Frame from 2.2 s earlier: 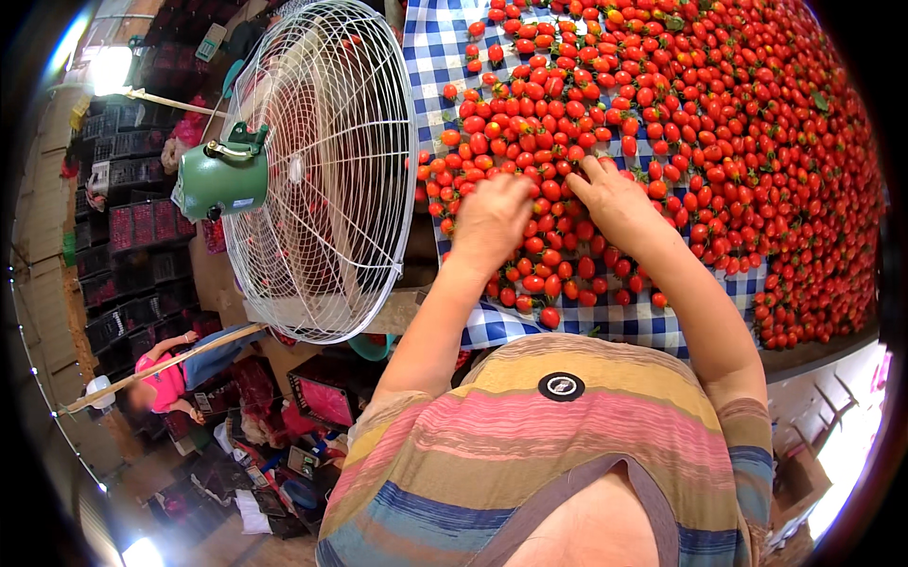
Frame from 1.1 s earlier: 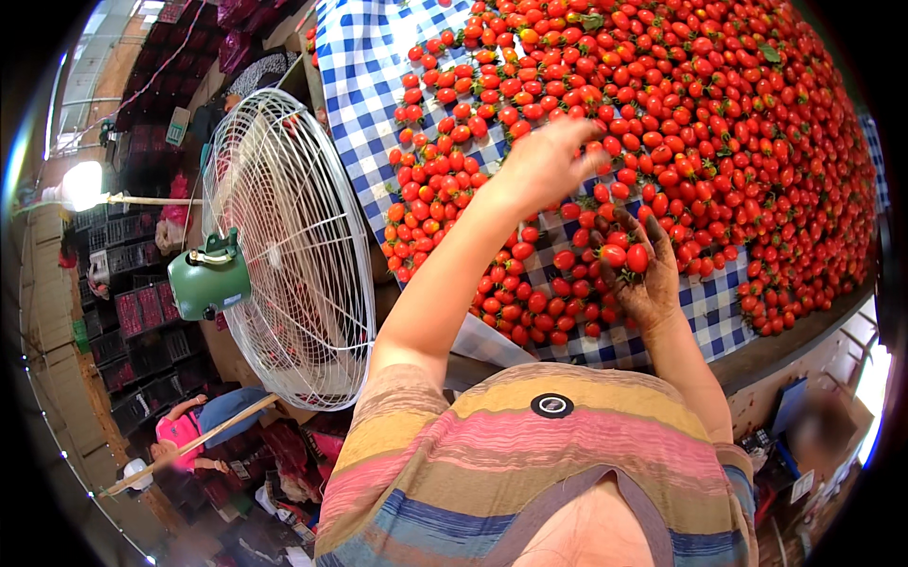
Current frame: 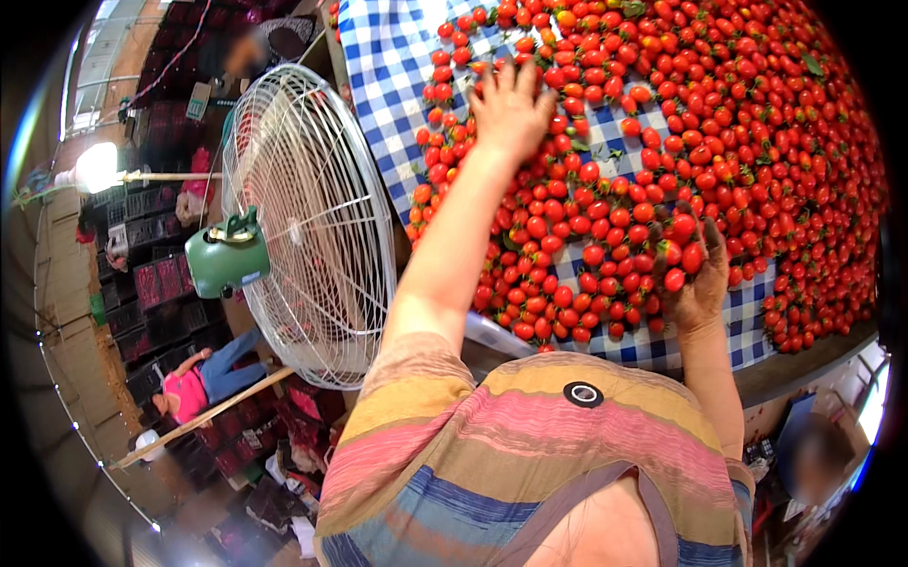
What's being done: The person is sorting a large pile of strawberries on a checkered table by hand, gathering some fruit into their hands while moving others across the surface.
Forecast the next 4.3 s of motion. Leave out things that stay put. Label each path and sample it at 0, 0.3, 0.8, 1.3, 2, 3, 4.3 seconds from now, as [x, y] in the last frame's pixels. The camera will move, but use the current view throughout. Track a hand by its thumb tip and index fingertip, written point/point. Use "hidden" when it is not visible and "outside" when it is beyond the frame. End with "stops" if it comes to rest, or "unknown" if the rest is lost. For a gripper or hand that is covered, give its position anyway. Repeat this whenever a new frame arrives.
pile of red cherry tomatoes: [631, 170] [589, 192] [629, 191] [617, 215] [617, 200] [642, 227] [666, 208]
handful of red cherry tomatoes: [680, 252] [704, 247] [775, 284] [749, 291] [729, 295] [764, 443] hidden
left hand: [551, 95]/[525, 59] [573, 276]/[561, 227] [524, 155]/[503, 115] [467, 259]/[457, 229] [545, 280]/[540, 264] [574, 357]/[585, 341] [640, 282]/[645, 235]
right hand: [711, 225]/[681, 201] [728, 225]/[703, 200] [798, 273]/[786, 237] [775, 270]/[761, 242] [751, 268]/[732, 243] [785, 445]/[786, 415] [679, 264]/[646, 261]

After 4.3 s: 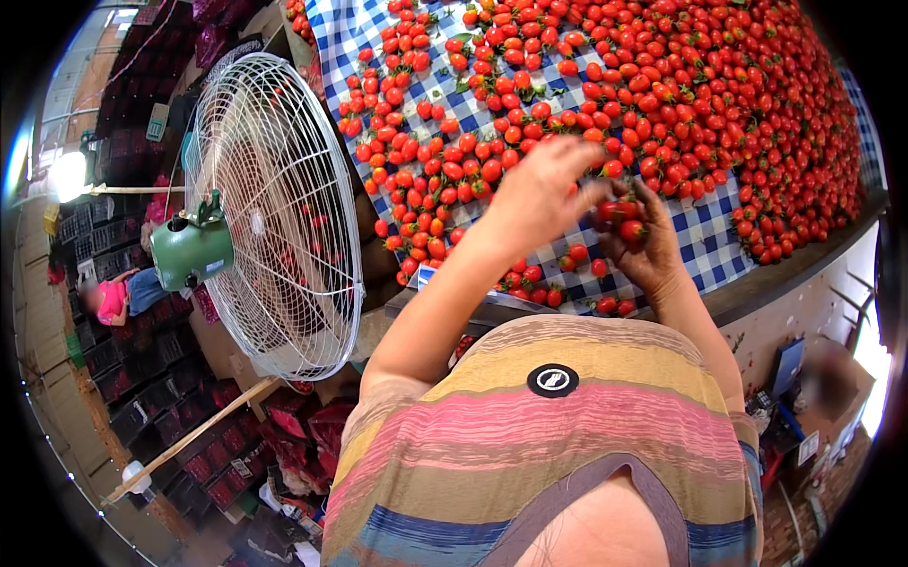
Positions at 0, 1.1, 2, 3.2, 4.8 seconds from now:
pile of red cherry tomatoes: [610, 120] [590, 109] [601, 101] [617, 85] [623, 76]
handful of red cherry tomatoes: [623, 220] [682, 199] [654, 205] [615, 214] [622, 211]
left hand: [601, 195]/[596, 150] [423, 279]/[421, 257] [449, 181]/[439, 153] [447, 159]/[430, 147] outside
right hand: [636, 176]/[604, 179] [696, 169]/[673, 159] [669, 172]/[647, 167] [626, 189]/[603, 190] [652, 179]/[616, 168]

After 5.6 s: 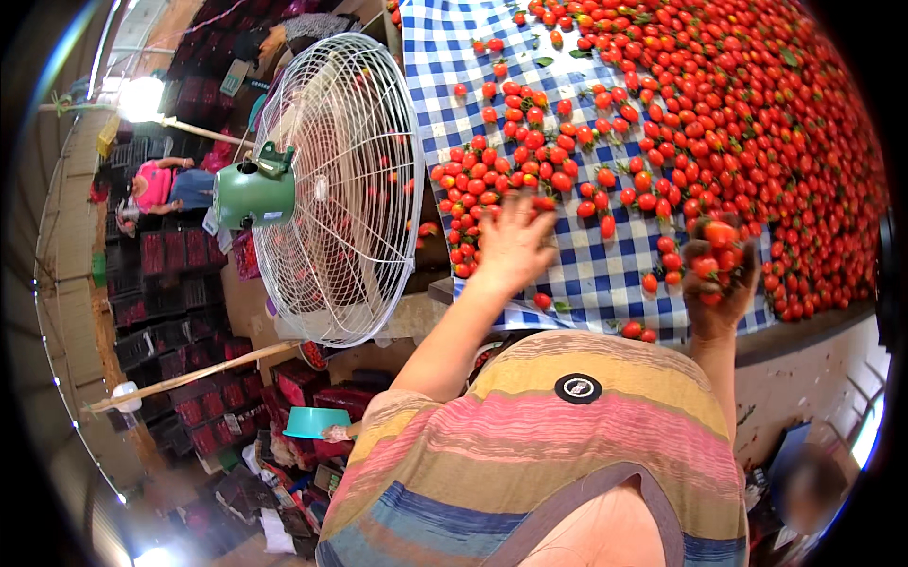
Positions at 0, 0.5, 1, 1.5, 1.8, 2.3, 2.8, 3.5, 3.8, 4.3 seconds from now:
pile of red cherry tomatoes: [695, 128] [746, 188] [729, 164] [701, 130] [662, 138] [657, 158] [650, 171] stops
left hand: [544, 245]/[539, 204] [560, 288]/[553, 256] [547, 303]/[545, 272] [552, 297]/[547, 268] [557, 293]/[553, 263] [633, 180]/[633, 140] [583, 233]/[576, 183] [527, 237]/[525, 228] [543, 197]/[547, 177] [565, 202]/[560, 186]
right hand: [753, 249]/[729, 218] [771, 389]/[781, 385] unknown

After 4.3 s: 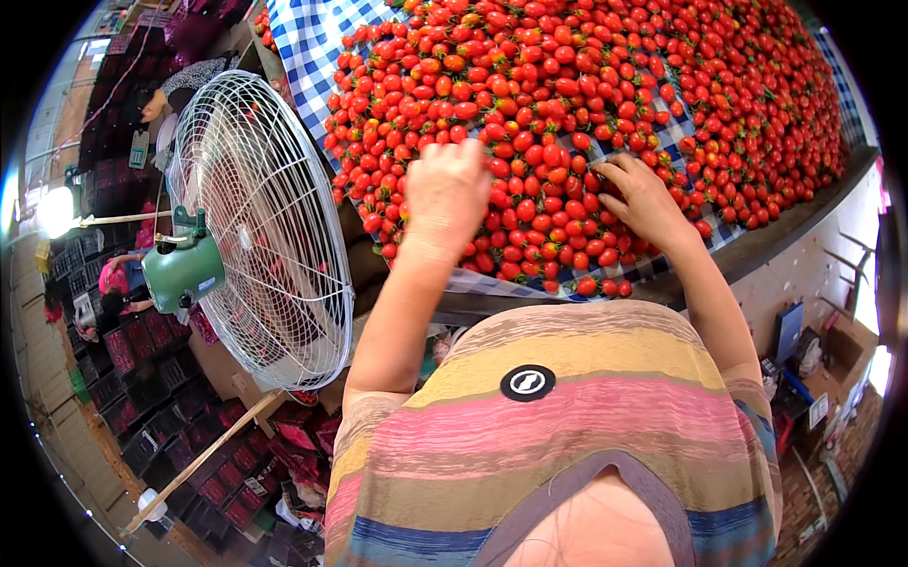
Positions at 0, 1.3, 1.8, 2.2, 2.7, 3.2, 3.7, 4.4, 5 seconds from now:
handful of red cherry tomatoes: hidden [712, 176] [698, 174] [664, 173] [761, 301] hidden hidden hidden hidden
handful of red cherry tomatoes: hidden hidden hidden hidden hidden hidden [645, 185] [649, 177] [725, 189]
left hand: [484, 174]/[474, 160] [633, 150]/[646, 130] [582, 159]/[584, 131] [666, 159]/[668, 125] [695, 142]/[701, 111] [622, 156]/[622, 130] [593, 119]/[592, 90] [636, 95]/[628, 82] [459, 195]/[429, 157]
right hand: [602, 197]/[594, 168] [730, 151]/[713, 134] [714, 146]/[693, 134] [681, 152]/[644, 140] [780, 299]/[768, 277] [767, 230]/[766, 212] [665, 147]/[632, 134] [675, 148]/[641, 136] [756, 179]/[734, 148]

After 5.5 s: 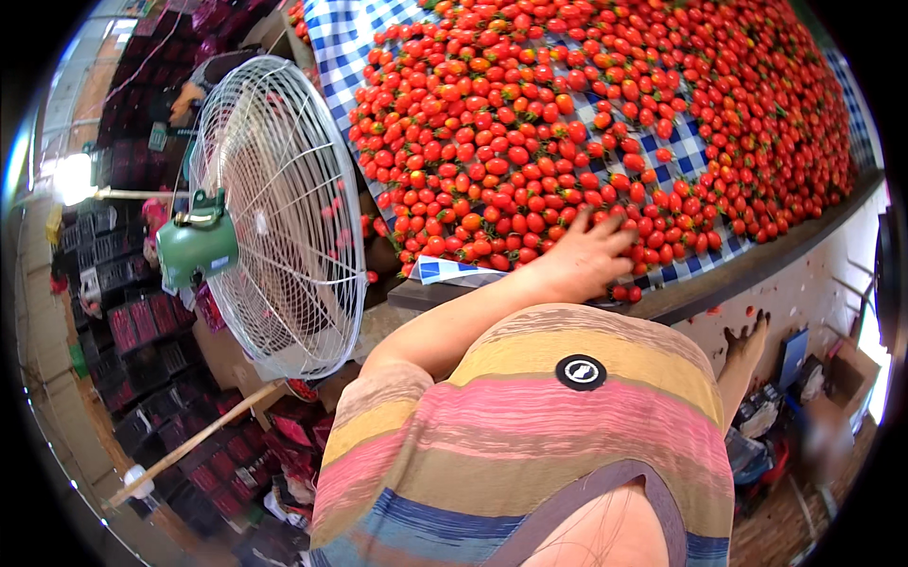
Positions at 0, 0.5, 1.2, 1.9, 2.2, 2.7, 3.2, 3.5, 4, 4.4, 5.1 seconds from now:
pile of red cherry tomatoes: [589, 135] [588, 107] stops
handful of red cherry tomatoes: hidden hidden hidden [586, 190] [601, 190] [603, 192] [593, 194] [600, 188] [602, 182] [607, 179] [609, 168]
left hand: [597, 280]/[617, 260] [449, 224]/[443, 212] [570, 193]/[572, 166] [503, 194]/[502, 173] [471, 67]/[462, 56] [462, 133]/[454, 124] [426, 48]/[412, 38] [429, 79]/[428, 60] [499, 73]/[484, 59] [417, 122]/[407, 110] [426, 174]/[416, 162]
right hand: [765, 314]/[766, 311] [694, 167]/[686, 148] [597, 164]/[570, 168] [591, 160]/[569, 164] [604, 157]/[580, 161] [605, 160]/[585, 162] [607, 160]/[578, 164] [610, 157]/[586, 157] [615, 151]/[586, 150] [628, 149]/[594, 143] [626, 143]/[594, 133]

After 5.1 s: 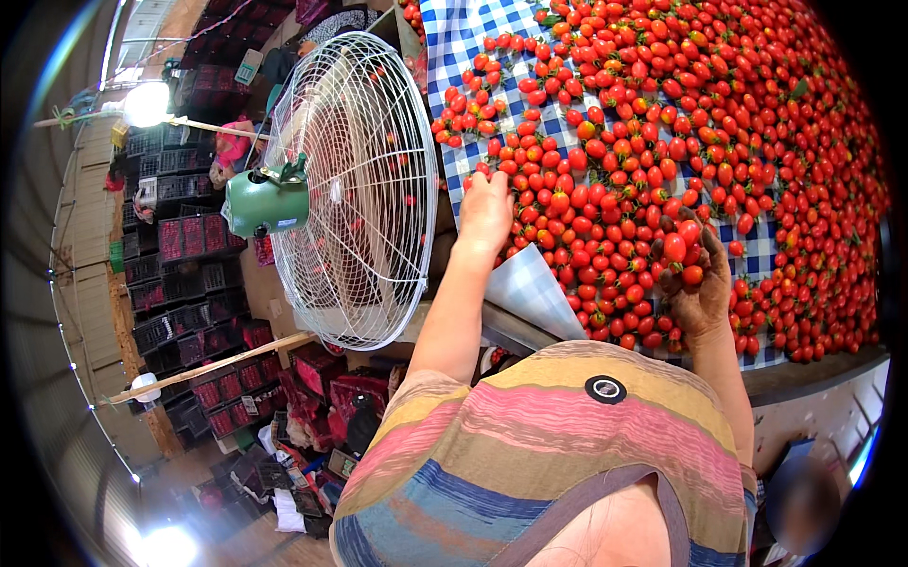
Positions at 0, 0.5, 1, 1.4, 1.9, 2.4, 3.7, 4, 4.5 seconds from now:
pile of red cherry tomatoes: [674, 170] [674, 170] [674, 170] [674, 170] [674, 170] [666, 202] [659, 199] stops
handful of red cherry tomatoes: [682, 248] [677, 255] [671, 256] [690, 245] [693, 264] [721, 230] hidden hidden hidden
left hand: [508, 195]/[501, 180] [538, 153]/[531, 134] [544, 69]/[530, 60] [619, 97]/[613, 83] [708, 225]/[714, 206] [551, 288]/[549, 222] [539, 254]/[546, 227] [550, 245]/[570, 226] [564, 229]/[566, 199]
right hand: [705, 230]/[678, 208] [698, 234]/[672, 215] [694, 232]/[666, 215] [716, 227]/[691, 209] [722, 222]/[688, 206] [765, 230]/[727, 197] [594, 295]/[586, 282] [584, 301]/[577, 291] [655, 250]/[632, 242]

